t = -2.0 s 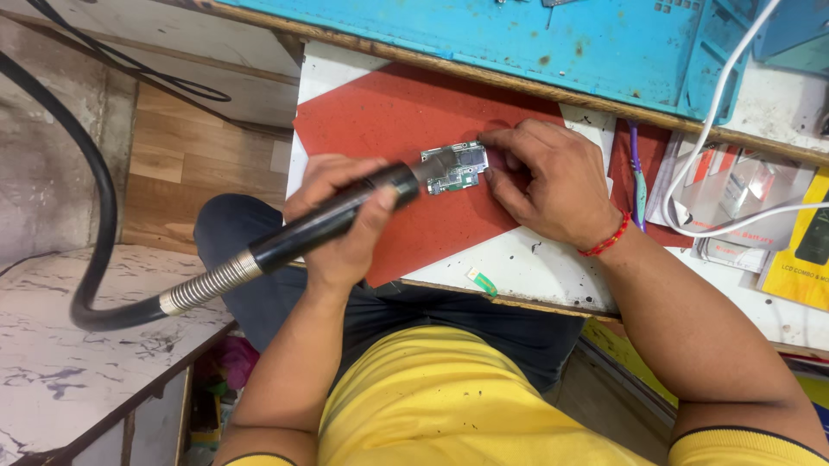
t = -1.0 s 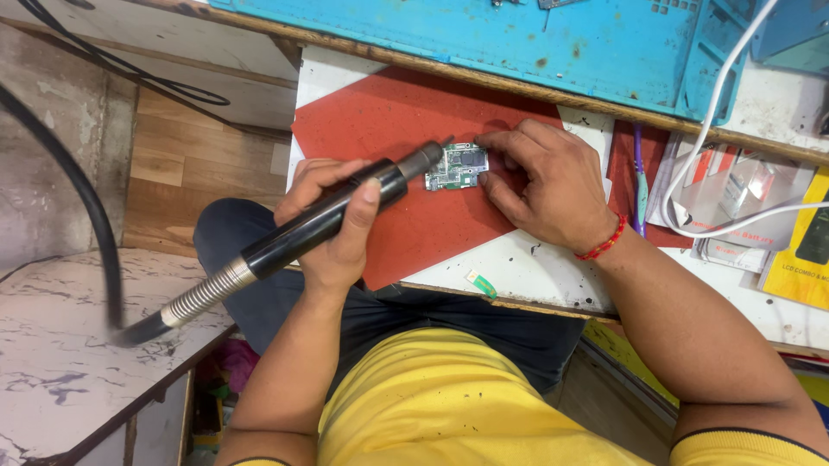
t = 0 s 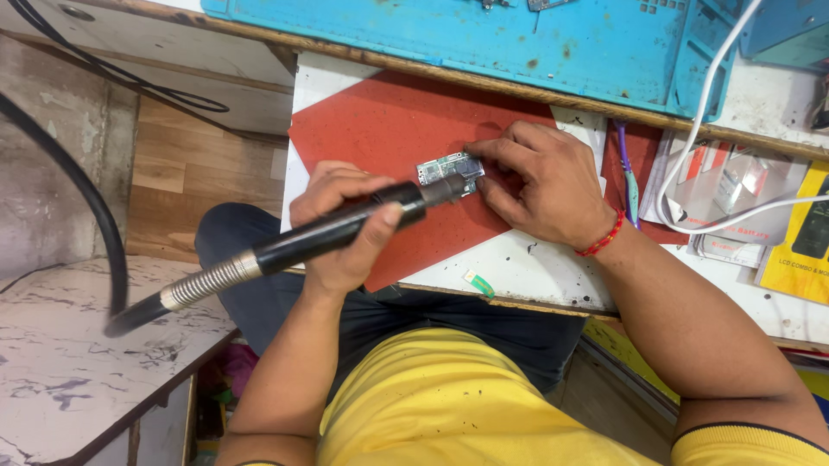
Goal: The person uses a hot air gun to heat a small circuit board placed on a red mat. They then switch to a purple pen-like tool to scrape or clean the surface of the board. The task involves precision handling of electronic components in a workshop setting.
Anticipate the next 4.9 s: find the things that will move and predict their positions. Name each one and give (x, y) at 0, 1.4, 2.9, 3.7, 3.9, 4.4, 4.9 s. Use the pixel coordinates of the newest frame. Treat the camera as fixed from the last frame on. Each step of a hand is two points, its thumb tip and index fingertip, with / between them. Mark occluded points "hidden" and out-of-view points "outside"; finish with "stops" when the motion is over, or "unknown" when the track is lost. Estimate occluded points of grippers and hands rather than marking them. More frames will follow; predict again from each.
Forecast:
black hot air gun: (329, 232) (325, 226) (330, 229) (313, 220) (321, 220) stops
small green circuit board: (451, 175) (451, 158) (465, 164) (466, 155) (469, 149) (465, 159) (462, 165)
left hand: (404, 211)/(391, 189) (389, 197)/(373, 172) (397, 204)/(382, 181) (358, 178)/(343, 162) (375, 185)/(359, 167) (374, 178)/(357, 159) (389, 184)/(368, 163)
right hand: (484, 182)/(473, 150) (486, 171)/(485, 139) (488, 186)/(480, 139) (483, 180)/(484, 132) (483, 175)/(488, 130) (483, 185)/(479, 136) (492, 178)/(488, 134)

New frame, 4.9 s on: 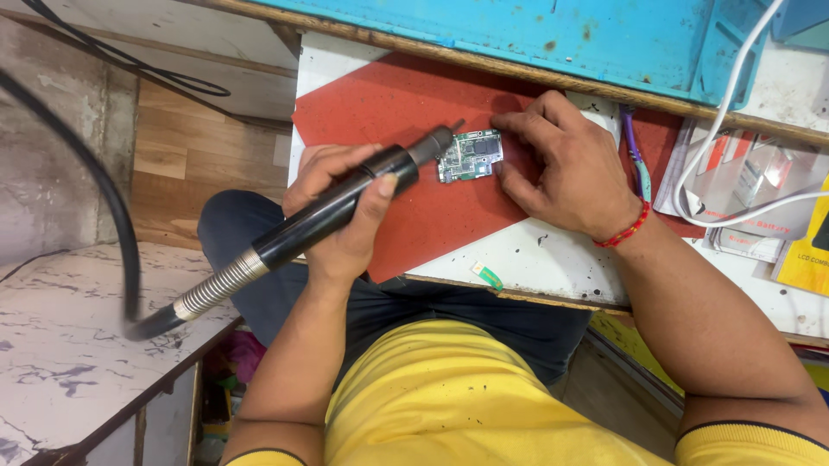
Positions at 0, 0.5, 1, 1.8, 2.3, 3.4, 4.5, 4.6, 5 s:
black hot air gun: (329, 210) (329, 205) (331, 216) (344, 228) (338, 218) (325, 213) (341, 224) stops
left hand: (395, 175)/(373, 153) (394, 180)/(376, 154) (398, 188)/(378, 162) (421, 215)/(406, 180) (418, 202)/(399, 169) (382, 172)/(362, 147) (404, 193)/(385, 169) (394, 187)/(376, 168) (406, 201)/(385, 175)
right hand: (502, 168)/(498, 123) (499, 160)/(497, 122) (494, 169)/(487, 134) (496, 171)/(490, 135) (493, 169)/(492, 133) (493, 167)/(485, 126) (485, 172)/(497, 120) (486, 171)/(497, 119) (495, 178)/(494, 125)

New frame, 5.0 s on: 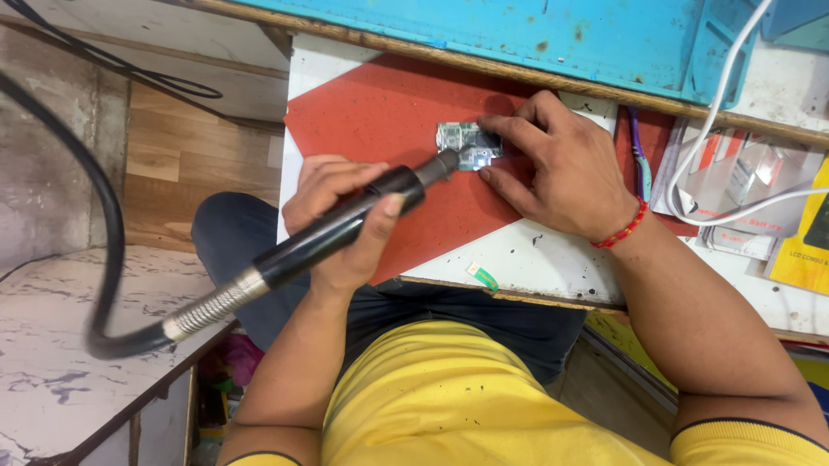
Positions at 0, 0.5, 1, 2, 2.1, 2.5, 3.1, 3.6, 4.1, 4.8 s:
black hot air gun: (332, 230) (318, 223) (324, 241) (293, 231) (291, 234) (297, 231) (296, 230) (291, 225) (311, 221) (330, 239)
small green circuit board: (469, 146) (468, 144) (467, 157) (465, 153) (465, 153) (462, 147) (460, 153) (457, 154) (455, 159) (448, 160)
left hand: (400, 201)/(379, 176) (382, 185)/(363, 165) (394, 217)/(375, 189) (358, 207)/(347, 180) (353, 202)/(343, 179) (372, 214)/(357, 185) (349, 190)/(334, 167) (345, 182)/(328, 161) (376, 192)/(357, 167) (406, 227)/(383, 186)

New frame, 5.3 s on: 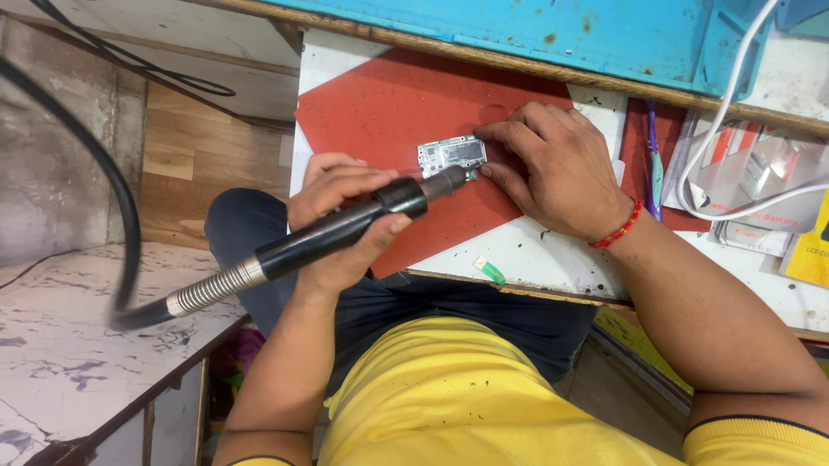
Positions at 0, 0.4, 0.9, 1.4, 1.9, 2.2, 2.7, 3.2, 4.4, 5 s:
black hot air gun: (332, 232) (314, 212) (311, 216) (304, 218) (297, 213) (326, 223) (326, 228) (326, 227) (305, 228) (317, 234)
small green circuit board: (452, 159) (453, 162) (452, 163) (453, 164) (452, 162) (452, 163) (451, 161) (451, 150) (462, 135) (464, 142)
left hand: (411, 221)/(390, 182) (378, 186)/(357, 159) (378, 190)/(354, 159) (373, 190)/(356, 161) (368, 166)/(347, 139) (418, 199)/(393, 159) (418, 205)/(395, 160) (423, 204)/(397, 157) (376, 181)/(351, 147) (395, 200)/(366, 171)
right hand: (487, 170)/(485, 135) (486, 173)/(486, 137) (484, 173)/(484, 137) (484, 172)/(484, 135) (485, 173)/(479, 133) (485, 174)/(481, 138) (486, 173)/(482, 138) (485, 163)/(482, 130) (489, 160)/(504, 127) (504, 147)/(481, 108)

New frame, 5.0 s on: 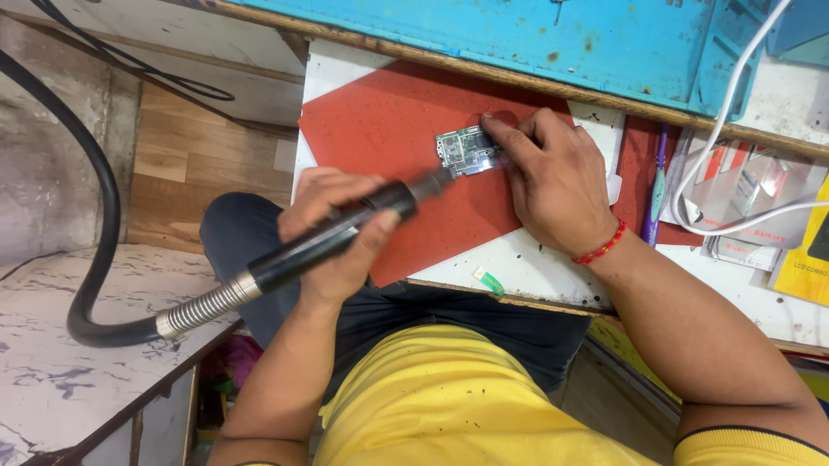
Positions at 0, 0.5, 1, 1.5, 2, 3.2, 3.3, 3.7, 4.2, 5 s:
black hot air gun: (324, 239) (323, 239) (312, 232) (314, 225) (334, 233) (337, 250) (320, 234) (325, 260) (326, 256) (310, 248)
small green circuit board: (469, 150) (469, 149) (466, 152) (463, 158) (459, 163) (460, 180) (458, 181) (453, 203) stops
left hand: (401, 206)/(373, 178) (409, 200)/(380, 166) (387, 185)/(360, 157) (382, 179)/(357, 152) (402, 208)/(375, 178) (422, 235)/(398, 190) (396, 210)/(375, 178) (392, 237)/(377, 205) (399, 221)/(375, 186) (397, 219)/(369, 182)
right hand: (508, 156)/(486, 117) (491, 172)/(495, 114) (493, 172)/(499, 119) (492, 176)/(490, 123) (490, 181)/(485, 128) (495, 185)/(485, 150) (498, 189)/(486, 152) (494, 207)/(485, 166) (494, 193)/(485, 157) (497, 196)/(486, 162)

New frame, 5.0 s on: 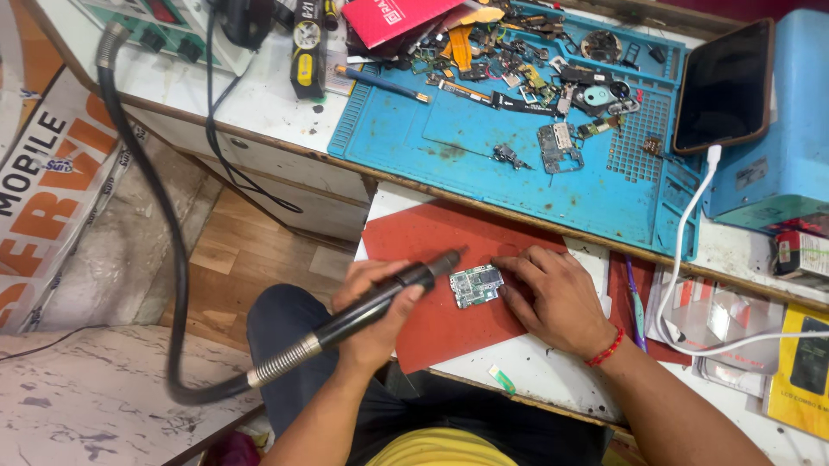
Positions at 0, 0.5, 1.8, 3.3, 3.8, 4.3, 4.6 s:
small green circuit board: (475, 286) (476, 280) (472, 276) (477, 269) (473, 267) (473, 263) (475, 261)
right hand: (507, 287)/(498, 260) (504, 286)/(496, 257) (493, 280)/(490, 252) (487, 269)/(482, 239) (494, 276)/(488, 245) (500, 275)/(496, 248) (500, 269)/(499, 244)

